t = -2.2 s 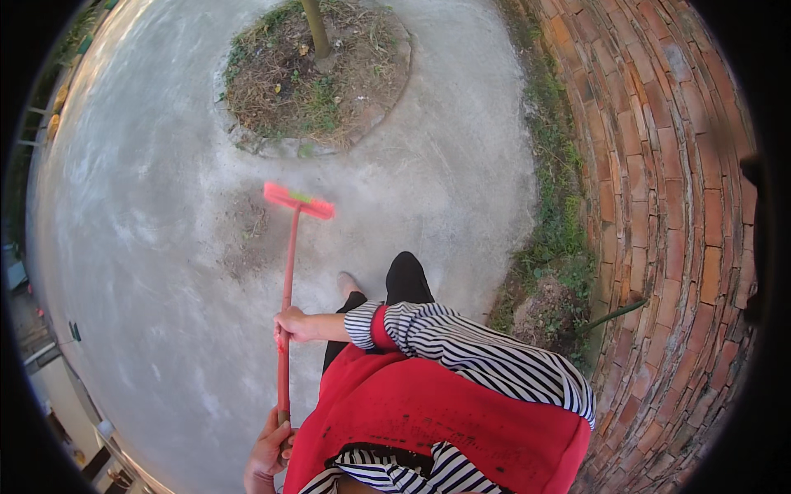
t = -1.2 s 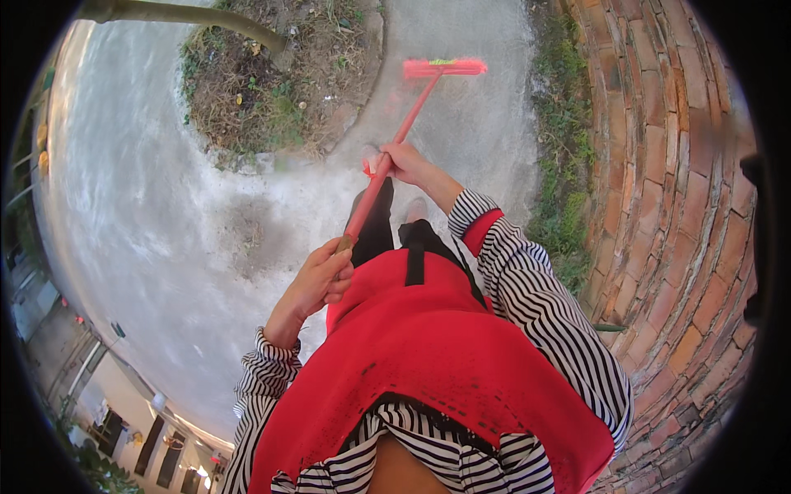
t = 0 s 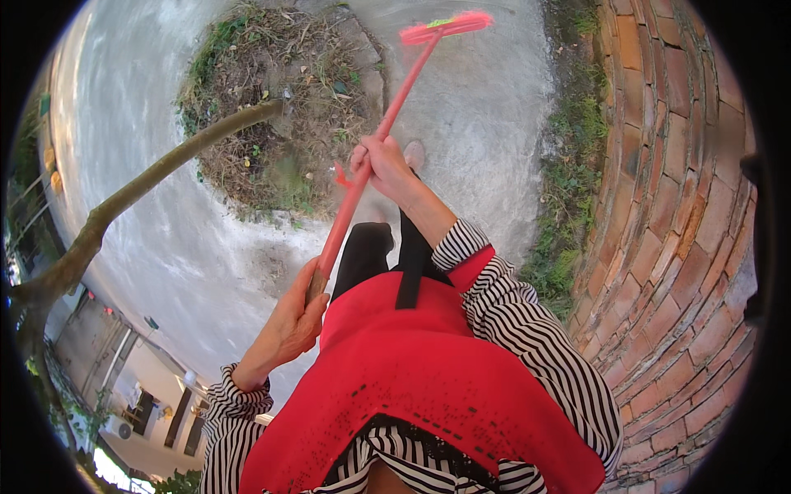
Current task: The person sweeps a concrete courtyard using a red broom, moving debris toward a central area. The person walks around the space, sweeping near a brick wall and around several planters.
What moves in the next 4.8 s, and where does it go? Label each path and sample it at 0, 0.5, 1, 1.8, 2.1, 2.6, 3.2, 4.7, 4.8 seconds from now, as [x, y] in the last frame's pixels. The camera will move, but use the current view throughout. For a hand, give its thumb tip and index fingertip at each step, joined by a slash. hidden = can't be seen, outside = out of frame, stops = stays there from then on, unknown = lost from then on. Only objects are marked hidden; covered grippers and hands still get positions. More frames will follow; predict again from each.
red broom: [386, 126] [374, 152] [420, 181] [453, 157] [439, 39] [433, 11] [469, 27] outside outside
left hand: [326, 299]/[326, 265] [318, 342]/[317, 308] [440, 399]/[426, 394] [594, 255]/[574, 263] [626, 109]/[595, 122] [611, 83]/[585, 92] [643, 113]/[623, 121] [416, 103]/[417, 103] [359, 113]/[367, 111]
right hand: [361, 143]/[365, 149] [368, 159]/[367, 170] [419, 222]/[424, 227] [475, 201]/[476, 201] [460, 83]/[464, 72] [455, 42]/[456, 33] [491, 62]/[495, 52] [389, 7]/[393, 11] [397, 19]/[400, 24]

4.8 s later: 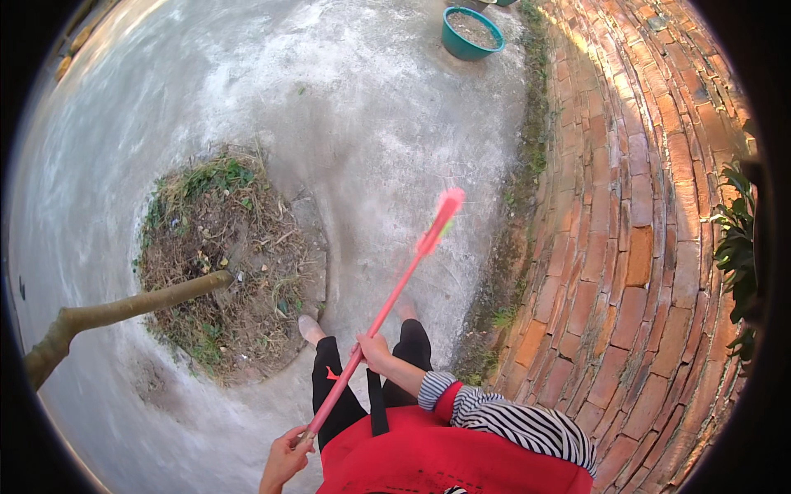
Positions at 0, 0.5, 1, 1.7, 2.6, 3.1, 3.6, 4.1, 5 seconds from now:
red broom: [381, 317] [318, 297] [345, 351] [341, 312] [369, 344] [418, 375] [470, 304] [468, 247] [472, 193]
left hand: [312, 442]/[315, 433] [254, 407]/[251, 385] [259, 454]/[266, 447] [264, 439]/[264, 412] [260, 431]/[268, 410] [426, 366]/[422, 363] [412, 298]/[411, 291] [428, 213]/[425, 233] [424, 176]/[431, 188]
right hand: [357, 335]/[357, 340] [297, 304]/[300, 304] [319, 354]/[321, 358] [318, 310]/[323, 319] [338, 338]/[340, 346] [400, 367]/[397, 364] [431, 303]/[432, 309] [430, 254]/[433, 254] [441, 205]/[441, 204]

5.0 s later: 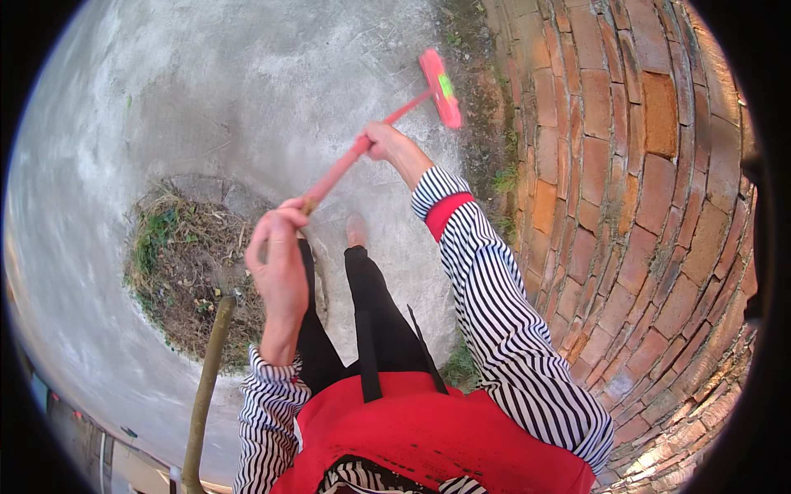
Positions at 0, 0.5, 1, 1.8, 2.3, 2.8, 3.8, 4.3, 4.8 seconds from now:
red broom: [386, 122] [402, 177] [333, 178] [377, 250] [284, 227] [387, 235] [188, 230] [269, 307] [122, 292]
left hand: [278, 226]/[301, 233] [287, 293]/[304, 305] [273, 431]/[282, 433] outside/[295, 488] [292, 441]/[291, 446] [310, 308]/[317, 328] [160, 460]/[193, 449] [168, 429]/[203, 449] [143, 475]/[153, 471]
right hand: [360, 133]/[359, 132] [371, 179]/[377, 179] [302, 188]/[315, 197] [328, 242]/[343, 253] [258, 181]/[276, 188] [375, 210]/[381, 208] [212, 226]/[226, 224] [303, 246]/[321, 252] [136, 247]/[150, 247]

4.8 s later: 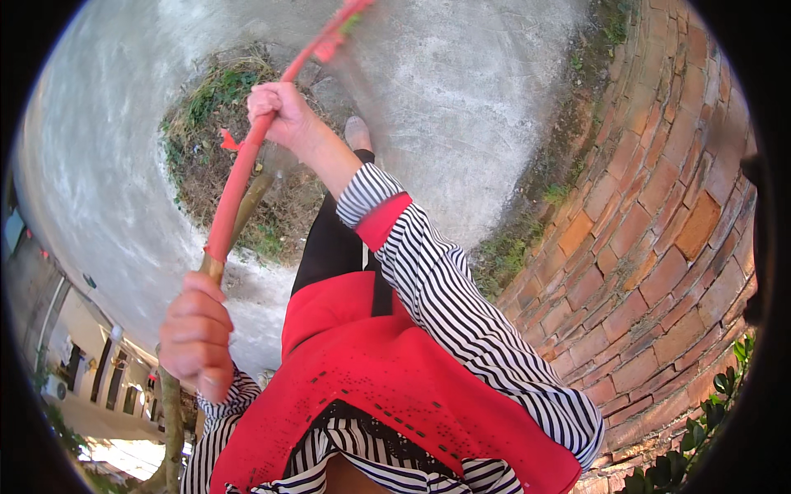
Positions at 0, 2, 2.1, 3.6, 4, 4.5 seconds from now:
red broom: [262, 123] outside outside hidden hidden hidden
right hand: [260, 87]/[279, 95] outside outside outside stops

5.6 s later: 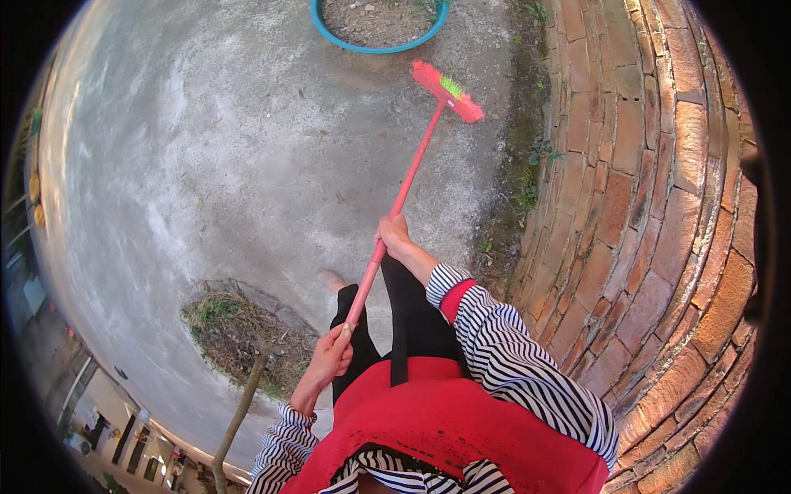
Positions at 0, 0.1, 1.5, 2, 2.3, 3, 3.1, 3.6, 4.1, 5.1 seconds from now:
red broom: [400, 200] [399, 204] [431, 193] [439, 207] [341, 281] [294, 306] [295, 323] [320, 313] [334, 323] [327, 351]
left hand: [351, 328]/[361, 327] [343, 341]/[353, 337] [390, 314]/[393, 305] [384, 319]/[390, 306] [324, 407]/[328, 390] [287, 421]/[290, 404] [281, 435]/[285, 417] [289, 390]/[299, 378] [297, 384]/[302, 381] [287, 414]/[295, 406]
right hand: [383, 219]/[384, 222] [382, 223]/[384, 225] [410, 204]/[411, 205] [413, 216]/[412, 220] [332, 294]/[335, 295] [298, 314]/[302, 317] [298, 326]/[303, 330] [330, 297]/[336, 301] [347, 304]/[349, 306] [337, 326]/[337, 328]

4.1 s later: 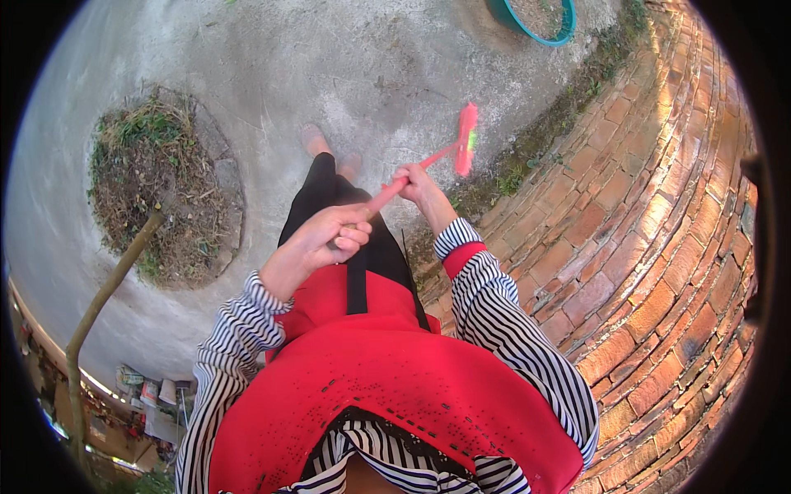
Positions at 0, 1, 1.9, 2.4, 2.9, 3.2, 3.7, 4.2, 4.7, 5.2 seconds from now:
red broom: [423, 164] [371, 197] [328, 224] [182, 203] [298, 263] [221, 238] [283, 233] [274, 211] [223, 54] [520, 66]
left hand: [364, 211]/[371, 210] [297, 265]/[309, 255] [244, 271]/[262, 259] [183, 372]/[186, 350] [233, 341]/[239, 325] [189, 402]/[196, 384] [197, 349]/[195, 351] [126, 307]/[135, 317] [122, 373]/[115, 360] [516, 44]/[505, 55]
right hand: [395, 164]/[402, 165] [350, 186]/[351, 188] [315, 213]/[317, 211] [162, 207]/[174, 206] [270, 249]/[277, 245] [191, 222]/[198, 230] [258, 215]/[267, 212] [260, 186]/[266, 191] [209, 71]/[217, 82] [493, 80]/[496, 81]

